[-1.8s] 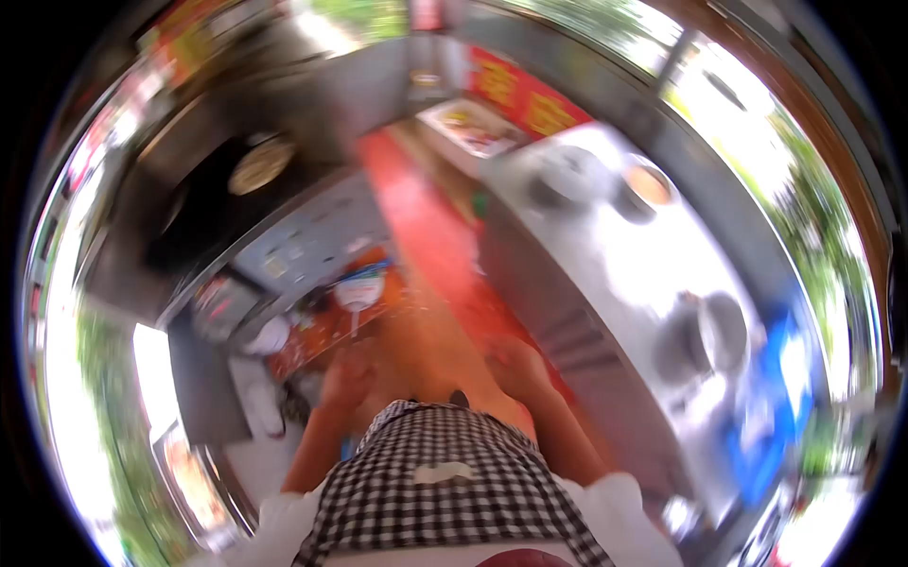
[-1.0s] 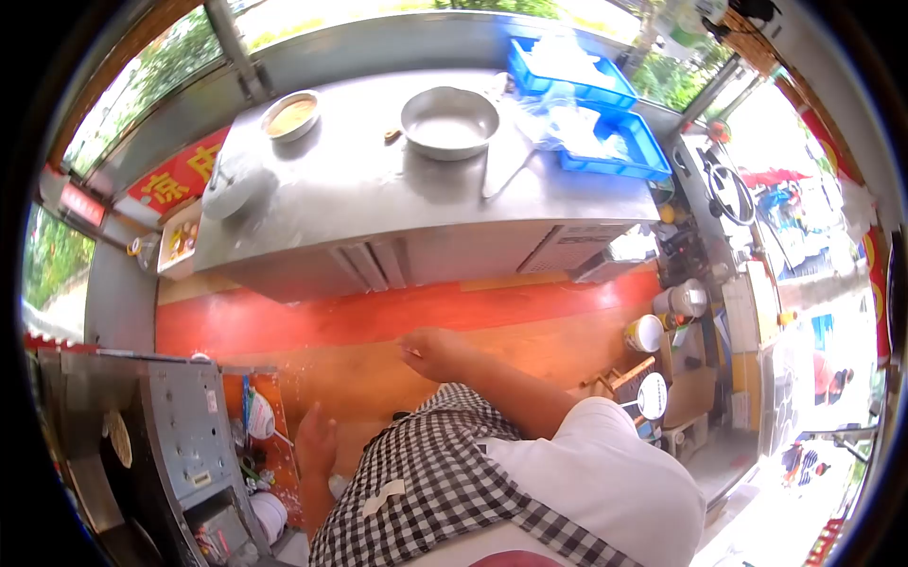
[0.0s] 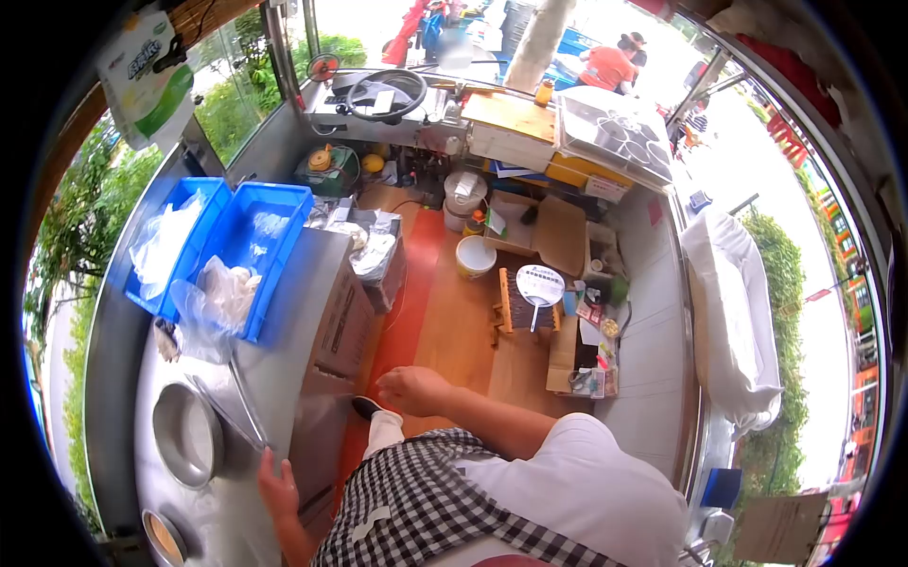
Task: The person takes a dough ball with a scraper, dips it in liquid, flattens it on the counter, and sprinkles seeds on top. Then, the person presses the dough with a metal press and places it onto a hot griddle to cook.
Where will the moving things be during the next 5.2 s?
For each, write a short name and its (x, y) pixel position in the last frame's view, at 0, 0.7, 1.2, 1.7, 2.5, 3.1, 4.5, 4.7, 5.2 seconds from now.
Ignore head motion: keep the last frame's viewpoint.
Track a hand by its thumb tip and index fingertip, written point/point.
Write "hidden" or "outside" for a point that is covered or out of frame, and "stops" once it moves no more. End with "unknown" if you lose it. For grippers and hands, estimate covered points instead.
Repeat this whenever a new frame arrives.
left hand: (283, 464)/(267, 450) (240, 407)/(229, 400) (243, 389)/(240, 396) (245, 388)/(242, 393) (239, 392)/(221, 390) (240, 390)/(218, 391) (233, 389)/(211, 388) (216, 389)/(195, 390) (171, 443)/(154, 449)
right hand: (385, 396)/(383, 387) (317, 296)/(320, 293) (320, 244)/(322, 243) (337, 224)/(338, 224) (350, 214)/(350, 214) (355, 217)/(356, 219) (330, 230)/(332, 232) (313, 241)/(314, 239) (270, 292)/(269, 287)

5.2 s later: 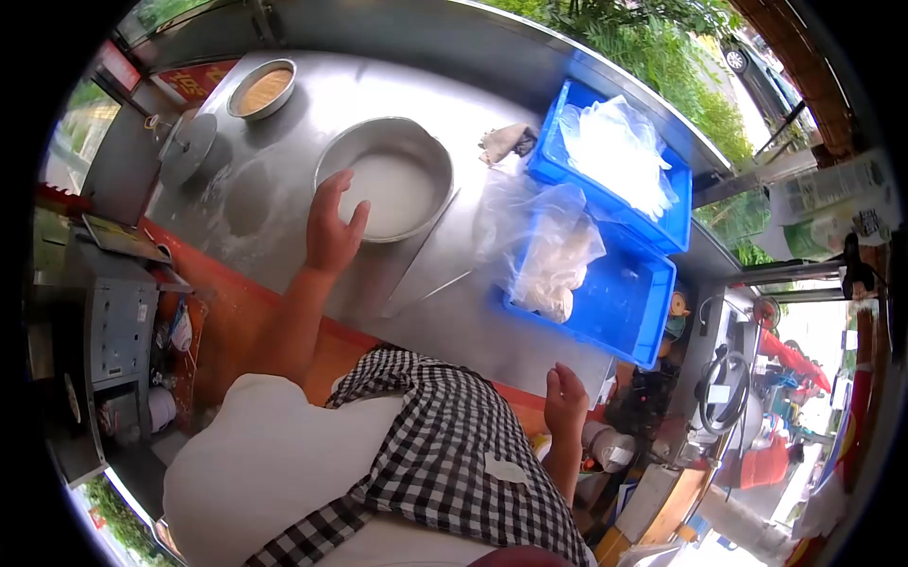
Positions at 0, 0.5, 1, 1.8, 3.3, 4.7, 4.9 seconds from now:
left hand: (364, 205)/(352, 172) (358, 184)/(351, 161) (358, 200)/(354, 176) (392, 245)/(392, 220) (269, 407)/(255, 396) (315, 166)/(319, 150) (328, 157)/(332, 153)
right hand: (553, 372)/(558, 364) (525, 350)/(532, 343) (506, 341)/(515, 334) (544, 336)/(550, 327) (376, 364)/(379, 347) (456, 295)/(465, 287) (450, 312)/(461, 305)

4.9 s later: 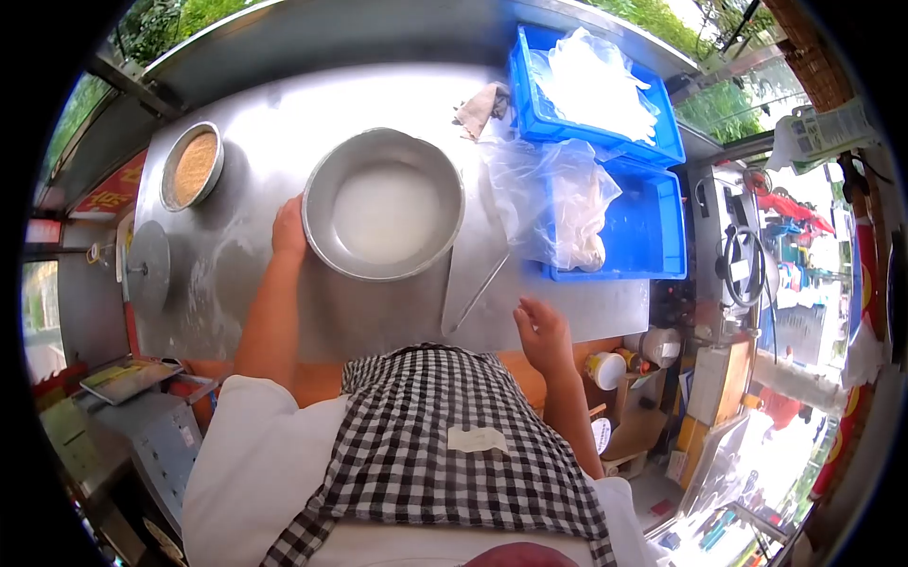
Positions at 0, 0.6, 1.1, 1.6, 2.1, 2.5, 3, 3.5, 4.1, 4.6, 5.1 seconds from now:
metal scraper with wooden handle: hidden (257, 194) (384, 228) (388, 208) (386, 206) (496, 247) (601, 266) (659, 267) (648, 248) (627, 250) (622, 248)
translucent plastic cover sheet: (550, 198) (550, 198) (550, 198) (550, 198) (550, 198) (550, 198) (550, 198) (547, 193) (579, 189) (542, 193) (542, 193)
left hand: (304, 205)/(305, 198) (254, 207)/(258, 209) (357, 253)/(351, 238) (363, 215)/(370, 216) (388, 251)/(397, 226) (503, 302)/(511, 266) (589, 277)/(592, 262) (595, 240)/(594, 216) (627, 235)/(636, 229) (592, 266)/(592, 253) (592, 267)/(585, 255)
right hand: (518, 313)/(522, 301) (517, 312)/(520, 302) (520, 317)/(521, 308) (529, 341)/(531, 331) (523, 340)/(524, 327) (533, 319)/(528, 301) (622, 296)/(613, 288) (674, 282)/(669, 275) (670, 248)/(664, 251) (645, 243)/(643, 247) (638, 242)/(639, 245)

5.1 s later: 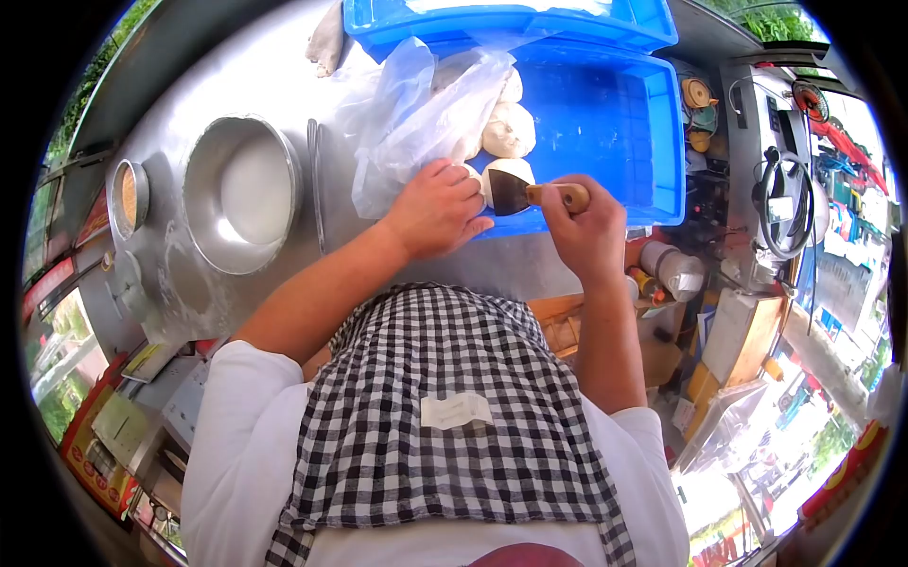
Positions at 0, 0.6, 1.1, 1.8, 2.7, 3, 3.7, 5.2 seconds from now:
metal scraper with wooden handle: (531, 194) (512, 197) (507, 194) (514, 199) (533, 164) (531, 165) (571, 149) (493, 236)
white dough ball: (508, 181) (508, 181) (508, 181) (508, 181) (508, 181) (508, 181) (508, 181) (459, 192)
left hand: (483, 225)/(475, 205) (475, 222)/(464, 207) (474, 219)/(463, 207) (471, 216)/(459, 210) (472, 215)/(479, 187) (470, 212)/(479, 187) (469, 212)/(478, 189) (459, 251)/(441, 175)
right hand: (547, 189)/(555, 192) (519, 192)/(532, 194) (512, 190)/(525, 190) (519, 199)/(534, 196) (543, 178)/(543, 162) (539, 178)/(539, 160) (585, 141)/(588, 139) (517, 240)/(532, 227)

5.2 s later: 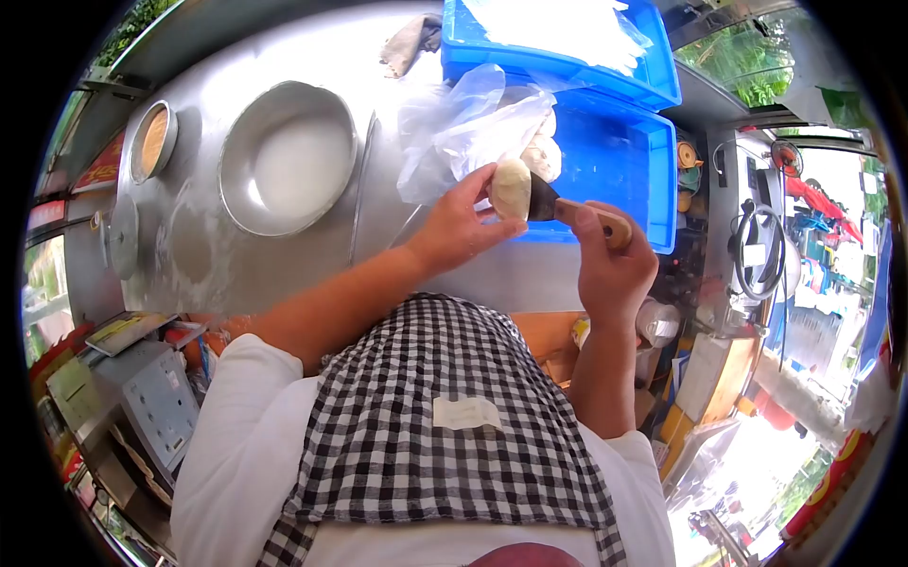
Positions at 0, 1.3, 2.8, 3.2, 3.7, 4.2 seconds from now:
metal scraper with wooden handle: (560, 208) (350, 147) (307, 162) (323, 154) (290, 166) (201, 201)
white dough ball: (511, 190) (298, 162) (293, 174) (187, 200) (194, 250) (195, 253)
left hand: (523, 225)/(507, 169) (285, 160)/(276, 159) (292, 175)/(280, 166) (178, 203)/(176, 188) (188, 235)/(174, 225) (202, 237)/(190, 216)
right hand: (583, 209)/(587, 207) (359, 124)/(367, 131) (298, 149)/(313, 156) (318, 147)/(331, 149) (277, 153)/(291, 153) (181, 201)/(195, 196)

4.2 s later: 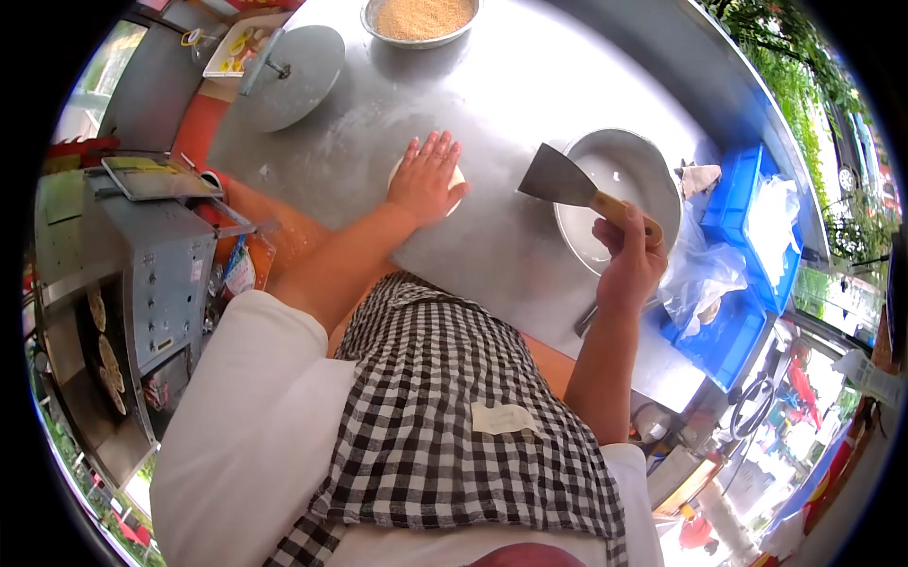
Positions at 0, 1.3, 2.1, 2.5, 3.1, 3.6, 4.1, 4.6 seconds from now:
metal scraper with wooden handle: (593, 197) (490, 172) stops
left hand: (463, 182)/(456, 143) (366, 164)/(357, 140) stops
right hand: (634, 209)/(624, 206) (388, 202)/(386, 160) (418, 166)/(406, 182) (419, 95)/(406, 112) outside (414, 154)/(405, 174) (416, 159)/(394, 176) (469, 160)/(445, 172)

